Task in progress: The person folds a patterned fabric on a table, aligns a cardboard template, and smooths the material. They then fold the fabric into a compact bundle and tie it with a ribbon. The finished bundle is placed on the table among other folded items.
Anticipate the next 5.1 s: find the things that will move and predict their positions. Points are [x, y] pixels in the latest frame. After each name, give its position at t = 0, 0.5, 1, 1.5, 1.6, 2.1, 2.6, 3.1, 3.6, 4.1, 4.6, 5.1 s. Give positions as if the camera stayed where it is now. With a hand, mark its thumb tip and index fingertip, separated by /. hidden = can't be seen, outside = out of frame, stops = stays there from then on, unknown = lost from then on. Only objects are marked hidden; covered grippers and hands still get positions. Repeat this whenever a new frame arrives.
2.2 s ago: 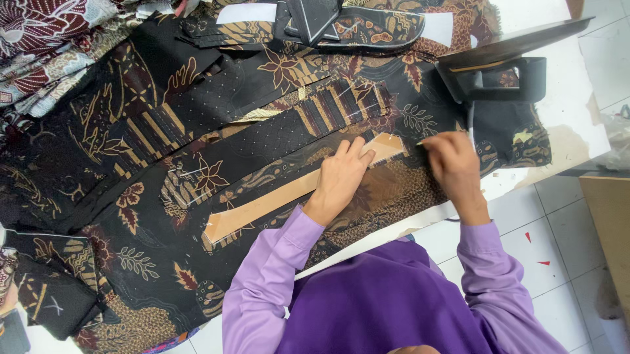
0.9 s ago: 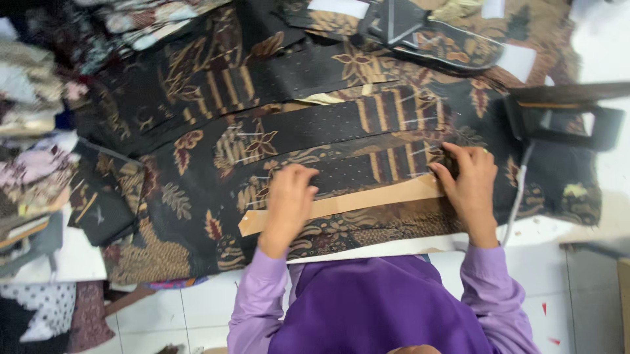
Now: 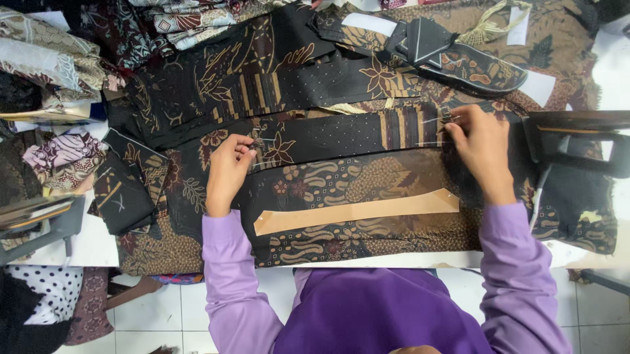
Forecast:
tan cardboard collar template: [356, 210] [356, 210] [356, 210] [356, 210] [356, 210] [356, 210] [356, 210] [356, 210] [352, 204] [363, 189] [366, 185] [357, 194]
black batik fabric strip: [315, 87] [318, 87] [310, 92] [357, 157] [386, 171] [374, 173] [356, 175] [358, 172] stops
left hand: [253, 152]/[249, 142] [295, 154]/[289, 137] [363, 130]/[356, 109] [384, 236]/[390, 226] [371, 266]/[381, 259] [283, 198]/[284, 182] [269, 185]/[263, 172] [268, 183]/[251, 174] [273, 224]/[256, 214] [259, 213]/[257, 199] [278, 200]/[269, 182] [341, 227]/[302, 193]
right hand: [447, 126]/[455, 115] [397, 75]/[408, 60] [369, 109]/[380, 107] [381, 151]/[326, 174] [399, 141]/[345, 144] [464, 159]/[477, 138] [468, 159]/[493, 139] [468, 161]/[483, 150] [437, 199]/[457, 185] [471, 183]/[476, 177] [468, 181]/[476, 177] [411, 211]/[429, 185]

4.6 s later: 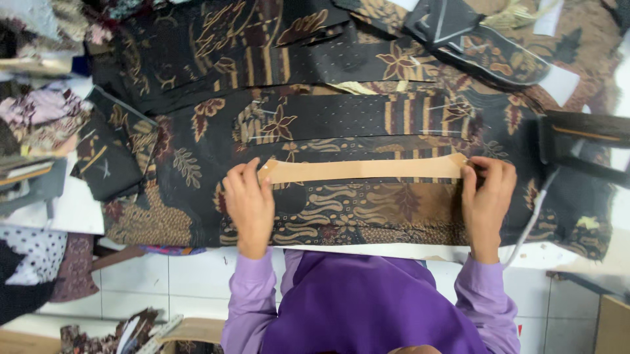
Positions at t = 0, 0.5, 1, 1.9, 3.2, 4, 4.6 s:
left hand: [269, 182]/[259, 162] [333, 211]/[293, 175] [335, 208]/[297, 170] [336, 196]/[299, 160] [337, 197]/[304, 164] [334, 213]/[287, 183] [336, 213]/[287, 182]
right hand: [467, 168]/[475, 165] [406, 197]/[426, 170] [410, 196]/[431, 169] [409, 179]/[433, 151] [411, 178]/[436, 150] [413, 197]/[434, 173] [418, 198]/[439, 173]

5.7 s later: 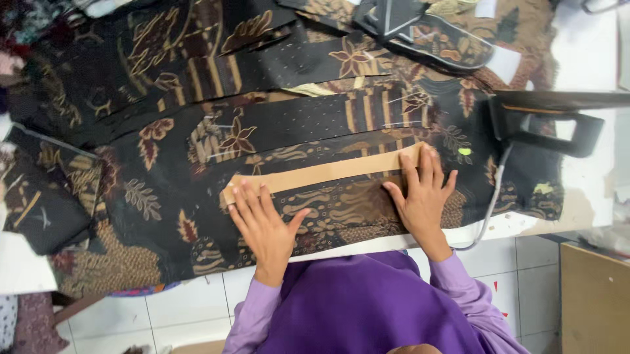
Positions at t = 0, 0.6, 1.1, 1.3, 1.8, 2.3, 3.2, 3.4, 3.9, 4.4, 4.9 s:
tan cardboard collar template: [326, 171] [329, 174] [315, 182] [335, 177] [331, 176] [333, 175] [325, 173] [324, 172] [334, 172] [345, 169] [337, 171]
small yellow-green tailor's chalk: [465, 151] [459, 154] [305, 169] hidden hidden hidden [236, 184] [236, 183] hidden hidden hidden
left hand: [309, 207]/[261, 185] [308, 210]/[259, 186] [310, 210]/[266, 186] [308, 209]/[267, 185] [309, 207]/[271, 186] stops
right hand: [385, 185]/[405, 155] [463, 159]/[466, 157] [312, 175]/[307, 168] [260, 180]/[253, 175] [244, 181]/[238, 174] [255, 185]/[248, 177] [238, 186]/[235, 181] [239, 188]/[237, 182] [228, 186]/[218, 182] [236, 203]/[226, 202] [237, 186]/[225, 179]

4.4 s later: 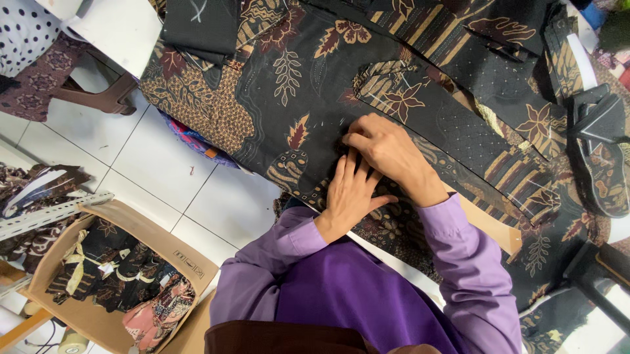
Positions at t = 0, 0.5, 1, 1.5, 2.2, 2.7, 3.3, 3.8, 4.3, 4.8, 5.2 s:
tan cardboard collar template: [457, 200] [449, 195] [449, 192] [444, 190] [446, 194] [451, 187] [467, 187] [468, 189] [454, 183] [454, 183] [460, 185]
small yellow-green tailor's chalk: hidden hidden hidden hidden hidden [419, 190] [509, 234] [513, 237] [516, 237] stops
left hand: [394, 199]/[382, 158] [393, 198]/[382, 157] [366, 147]/[366, 142] [365, 140]/[373, 140] [364, 141]/[372, 141] [376, 135]/[385, 134] [382, 130]/[393, 131] [395, 134]/[402, 133] [466, 254]/[502, 230] [462, 262]/[498, 228] [462, 256]/[499, 227]
right hand: [358, 148]/[350, 140] [372, 136]/[371, 122] [392, 154]/[390, 149] [370, 159]/[373, 155] [366, 160]/[369, 152] [419, 196]/[429, 191] [512, 238]/[518, 239] [514, 241]/[521, 243] [516, 242]/[525, 244] stops

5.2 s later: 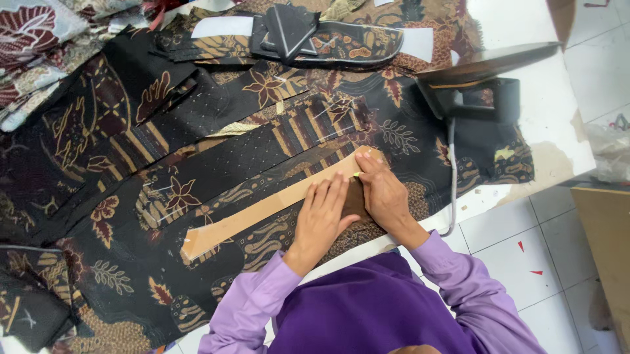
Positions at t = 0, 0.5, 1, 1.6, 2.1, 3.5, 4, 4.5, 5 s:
tan cardboard collar template: [280, 201] [280, 218] [285, 222] [280, 201] [281, 203] [275, 202] stops
small yellow-green tailor's chalk: [356, 174] [351, 198] [360, 204] [355, 179] [356, 178] [355, 172] hidden hidden hidden
left hand: [358, 219]/[344, 178] [276, 259]/[231, 237] [269, 266]/[220, 246] [269, 245]/[223, 228] [271, 246]/[226, 229] [365, 215]/[347, 172] [369, 217]/[349, 174] [369, 217]/[350, 171] [375, 220]/[353, 167]
right hand: [363, 174]/[364, 173] [357, 197]/[351, 187] [363, 203]/[361, 196] [362, 179]/[360, 175] [362, 178]/[362, 177] [362, 171]/[362, 169] [349, 168]/[343, 160] [356, 166]/[347, 157] [379, 159]/[367, 152]

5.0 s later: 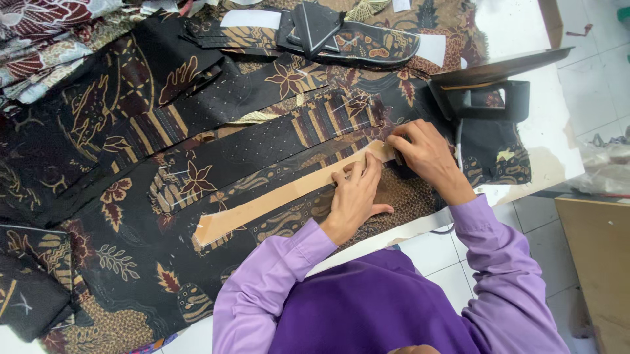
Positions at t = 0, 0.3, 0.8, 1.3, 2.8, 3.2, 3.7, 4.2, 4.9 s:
tan cardboard collar template: [290, 192] [292, 190] [293, 188] [294, 188] [298, 186] [298, 186] [298, 184] [305, 178] [299, 196]
small yellow-green tailor's chalk: hidden hidden hidden [400, 146] hidden hidden [418, 141] hidden hidden
left hand: [392, 211]/[373, 156] [392, 211]/[375, 155] [393, 209]/[378, 155] [399, 207]/[387, 149] [364, 163]/[368, 154] [363, 164]/[368, 155] [360, 164]/[367, 150] [303, 201]/[299, 176] [295, 214]/[292, 192]
right hand: [401, 148]/[390, 139] [400, 152]/[390, 145] [403, 147]/[395, 137] [404, 152]/[406, 147] [392, 169]/[387, 161] [386, 170]/[384, 162] [425, 145]/[425, 139] [383, 155]/[392, 134] [373, 156]/[377, 140]

